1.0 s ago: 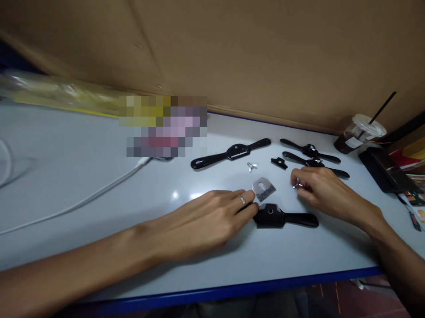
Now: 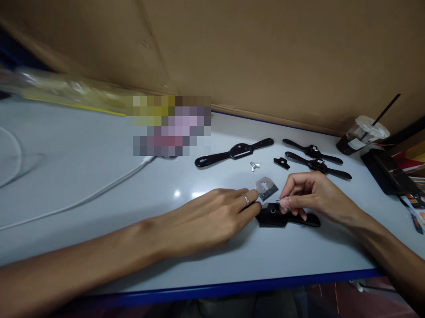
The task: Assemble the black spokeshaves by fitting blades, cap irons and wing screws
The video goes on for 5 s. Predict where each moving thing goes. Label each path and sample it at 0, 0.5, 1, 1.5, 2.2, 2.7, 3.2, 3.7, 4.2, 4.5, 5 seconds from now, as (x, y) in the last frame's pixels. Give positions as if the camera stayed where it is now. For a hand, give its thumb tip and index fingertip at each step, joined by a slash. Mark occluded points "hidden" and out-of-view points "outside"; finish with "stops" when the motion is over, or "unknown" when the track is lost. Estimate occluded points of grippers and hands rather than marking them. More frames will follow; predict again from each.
silver wing screw: (280, 202) (274, 210) (272, 210) (272, 209) (270, 203) (267, 206) (274, 208) stops
right hand: (277, 207)/(286, 204) (266, 209)/(282, 213) (268, 203)/(279, 210) (271, 204)/(281, 211) (278, 198)/(279, 211) (269, 204)/(268, 211) (282, 210)/(286, 224) (280, 210)/(283, 221) (281, 209)/(286, 224) (281, 208)/(287, 223) (280, 206)/(279, 217)

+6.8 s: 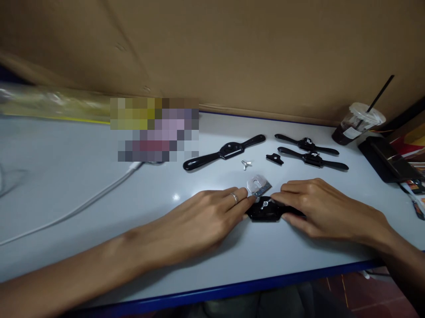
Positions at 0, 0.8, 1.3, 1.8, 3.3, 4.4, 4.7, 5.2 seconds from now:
silver wing screw: (265, 204) (265, 204) (266, 204) (265, 202) (267, 203) (267, 219) stops
left hand: (230, 208)/(255, 202) (235, 210)/(248, 210) (239, 211)/(249, 211) (238, 210)/(249, 210) (237, 208)/(252, 206) (225, 207)/(249, 208) (228, 207)/(248, 209) (224, 206)/(248, 210)
right hand: (286, 213)/(275, 209) (286, 212)/(274, 207) (264, 203)/(276, 208) (264, 201)/(272, 211) (272, 205)/(276, 202) (280, 215)/(294, 219) stops

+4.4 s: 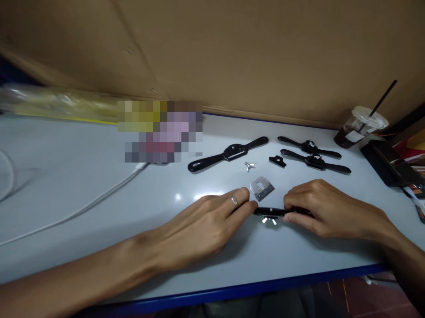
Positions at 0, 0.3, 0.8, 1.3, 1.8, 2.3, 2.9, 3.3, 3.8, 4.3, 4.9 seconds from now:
silver wing screw: (270, 221) (269, 221) (270, 221) (270, 210) (270, 204) (269, 209) (269, 210) stops
left hand: (229, 208)/(252, 210) (232, 209)/(251, 211) (228, 207)/(251, 211) (237, 210)/(255, 208) (241, 212)/(250, 215) (253, 220)/(252, 217) (243, 217)/(255, 213) stops
right hand: (283, 217)/(297, 222) (284, 218)/(298, 223) (284, 217)/(296, 222) (283, 213)/(298, 222) (282, 209)/(298, 220) (266, 211)/(276, 211) (288, 204)/(268, 216) (286, 204)/(278, 207) (293, 204)/(277, 211) (289, 206)/(283, 221) (285, 205)/(284, 222)

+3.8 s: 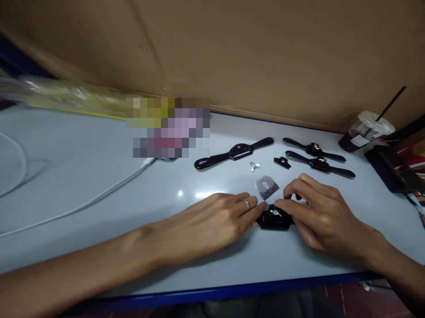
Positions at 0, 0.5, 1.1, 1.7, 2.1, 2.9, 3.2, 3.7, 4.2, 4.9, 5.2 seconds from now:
right hand: (298, 206)/(282, 213) (294, 208)/(287, 223) (291, 207)/(288, 224) (283, 212)/(282, 211) (286, 207)/(280, 215) (290, 211)/(271, 219) (274, 221)/(276, 219) (278, 210)/(272, 211) (280, 213)/(272, 215) (285, 208)/(284, 218) (280, 210)/(277, 222)

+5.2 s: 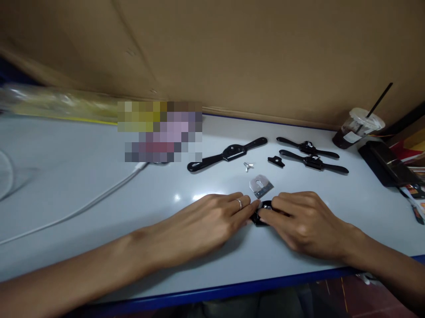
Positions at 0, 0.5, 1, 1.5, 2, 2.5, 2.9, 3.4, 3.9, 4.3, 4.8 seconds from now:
left hand: (241, 214)/(251, 214) (240, 215)/(254, 211) (239, 215)/(253, 211) (239, 213)/(253, 212) (238, 216)/(263, 199) (233, 213)/(254, 206) (234, 215)/(250, 210) (233, 214)/(250, 210) (236, 214)/(253, 209) stops
right hand: (272, 208)/(271, 221) (276, 210)/(279, 220) (274, 210)/(278, 219) (279, 209)/(280, 217) (287, 217)/(280, 213) (293, 212)/(286, 217) (295, 212)/(287, 221) (292, 212)/(286, 215) (268, 208)/(274, 207) (272, 202)/(275, 214) (269, 199)/(275, 209)

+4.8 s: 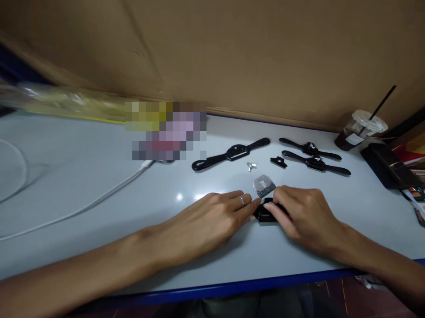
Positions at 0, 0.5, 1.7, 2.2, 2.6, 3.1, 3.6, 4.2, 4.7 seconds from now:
silver wing screw: (269, 205) (269, 205) (272, 218) hidden hidden hidden (271, 206) (273, 206) (273, 201)
left hand: (243, 212)/(257, 209) (241, 213)/(259, 205) (243, 203)/(256, 206) (240, 205)/(256, 209) (241, 205)/(252, 214) (237, 205)/(250, 212) (248, 206)/(254, 203) (251, 208)/(260, 201) (251, 200)/(256, 199)
right hand: (272, 199)/(277, 209) (291, 217)/(295, 215) (295, 211)/(299, 217) (298, 214)/(299, 219) (299, 216)/(300, 221) (299, 209)/(305, 220) (293, 209)/(287, 206) (276, 227)/(262, 208) (281, 224)/(262, 203)

